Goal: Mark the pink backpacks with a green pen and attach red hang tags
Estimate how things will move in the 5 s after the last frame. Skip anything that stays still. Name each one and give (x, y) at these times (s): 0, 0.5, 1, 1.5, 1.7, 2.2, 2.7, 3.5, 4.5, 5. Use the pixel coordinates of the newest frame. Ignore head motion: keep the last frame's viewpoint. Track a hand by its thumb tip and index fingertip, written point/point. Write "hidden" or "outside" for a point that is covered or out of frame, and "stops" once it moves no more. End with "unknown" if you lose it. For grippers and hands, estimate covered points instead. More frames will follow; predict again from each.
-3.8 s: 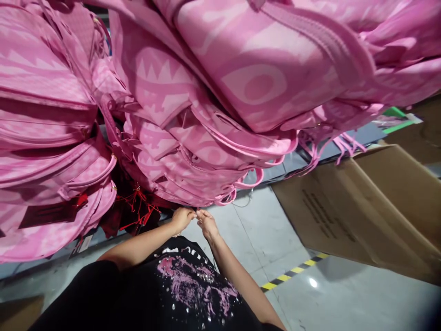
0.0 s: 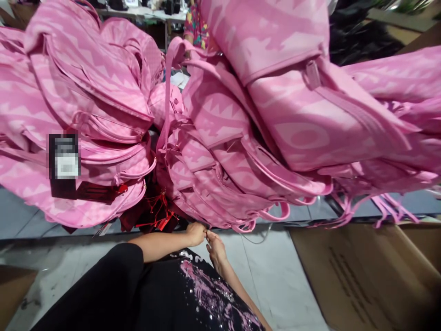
black hang tag with red string: hidden hidden hidden hidden hidden (153, 221) (164, 220) (202, 240) (223, 245) (208, 243)
left hand: (209, 234)/(205, 235) (208, 234)/(205, 234) (208, 235)/(205, 235) (206, 237)/(206, 234) (181, 214)/(180, 216) (165, 199)/(166, 194) (162, 194)/(161, 187) (207, 225)/(202, 224) (236, 240)/(228, 233) (223, 232)/(219, 233)
right hand: (209, 231)/(209, 233) (208, 231)/(209, 233) (209, 232)/(209, 234) (209, 230)/(210, 237) (198, 226)/(198, 230) (168, 201)/(164, 202) (198, 211)/(194, 212) (223, 229)/(222, 227) (253, 231)/(247, 231) (246, 240)/(246, 244)

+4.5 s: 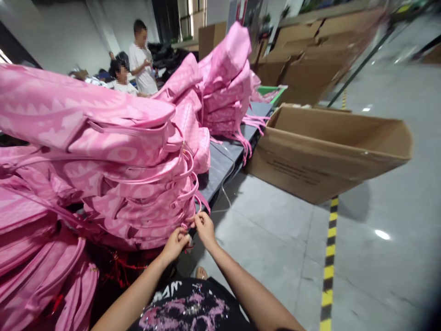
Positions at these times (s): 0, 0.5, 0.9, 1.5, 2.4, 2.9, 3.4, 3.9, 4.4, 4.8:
black hang tag with red string: (187, 246) (178, 257) (179, 254) (175, 253) (185, 248) (184, 245) hidden hidden hidden hidden
left hand: (191, 232)/(189, 232) (181, 237)/(182, 239) (182, 237)/(183, 239) (172, 236)/(175, 234) (180, 234)/(184, 235) stops
right hand: (193, 215)/(193, 218) (197, 224)/(201, 227) (199, 225)/(200, 224) (190, 238)/(192, 239) (181, 227)/(185, 230) (181, 230)/(184, 232) stops

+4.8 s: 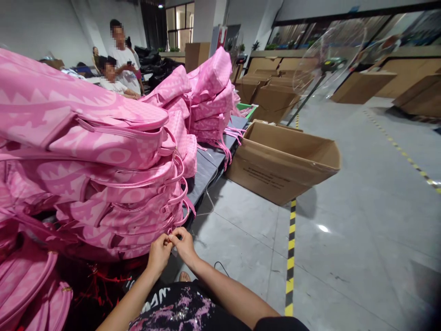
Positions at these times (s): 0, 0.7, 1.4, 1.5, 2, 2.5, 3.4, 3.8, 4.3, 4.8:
black hang tag with red string: hidden hidden hidden hidden hidden hidden hidden (106, 296) (110, 298) (122, 284)
left hand: (170, 242)/(172, 244) (169, 240)/(172, 243) (167, 243)/(171, 243) (167, 243)/(171, 243) (168, 244)/(171, 244) (167, 245)/(170, 244) (110, 275)/(103, 274) (98, 279)/(101, 279) (102, 276)/(106, 273) (94, 264)/(96, 265)
right hand: (172, 237)/(172, 240) (171, 236)/(171, 239) (168, 237)/(171, 239) (168, 237)/(171, 239) (167, 240)/(170, 240) (166, 242)/(169, 241) (150, 255)/(149, 257) (107, 276)/(104, 280) (124, 279)/(124, 281) (141, 271)/(140, 276)

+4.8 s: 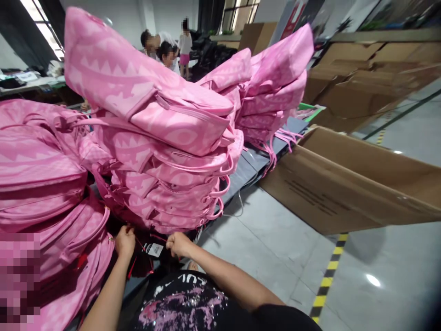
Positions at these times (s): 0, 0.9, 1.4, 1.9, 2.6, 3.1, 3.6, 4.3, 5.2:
black hang tag with red string: (153, 249) (183, 237) hidden hidden (206, 224) (210, 220) (209, 219) (202, 230) (207, 236)
left hand: (132, 225)/(133, 227) (185, 212)/(187, 211) (199, 206)/(202, 206) (200, 207)/(205, 207) (199, 221)/(204, 206) (205, 213)/(213, 209) (208, 208)/(211, 209) (204, 213)/(205, 213) (203, 214)/(208, 214)
right hand: (171, 244)/(169, 248) (203, 205)/(201, 197) (215, 200)/(211, 195) (214, 201)/(210, 199) (226, 208)/(226, 213) (215, 206)/(218, 212) (214, 202)/(214, 206) (209, 204)/(209, 208) (209, 206)/(208, 211)

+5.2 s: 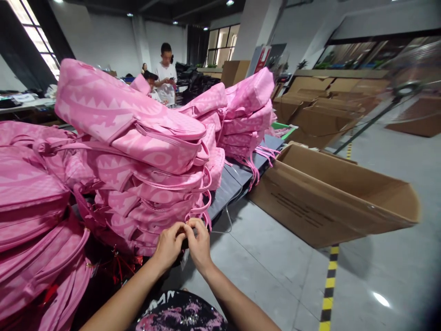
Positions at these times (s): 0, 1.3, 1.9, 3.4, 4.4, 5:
black hang tag with red string: (185, 257) (183, 255) (179, 260) hidden (188, 240) (188, 240)
black hang tag with red string: hidden hidden hidden (120, 302) (129, 287) (150, 267)
left hand: (182, 234)/(187, 233) (183, 232)/(189, 231) (185, 229)/(188, 228) (120, 262)/(119, 254) (120, 242)/(118, 247) (155, 236)/(156, 235)
right hand: (187, 226)/(186, 230) (188, 224)/(187, 229) (186, 225)/(190, 224) (127, 266)/(124, 264) (150, 276)/(145, 275) (156, 240)/(150, 244)

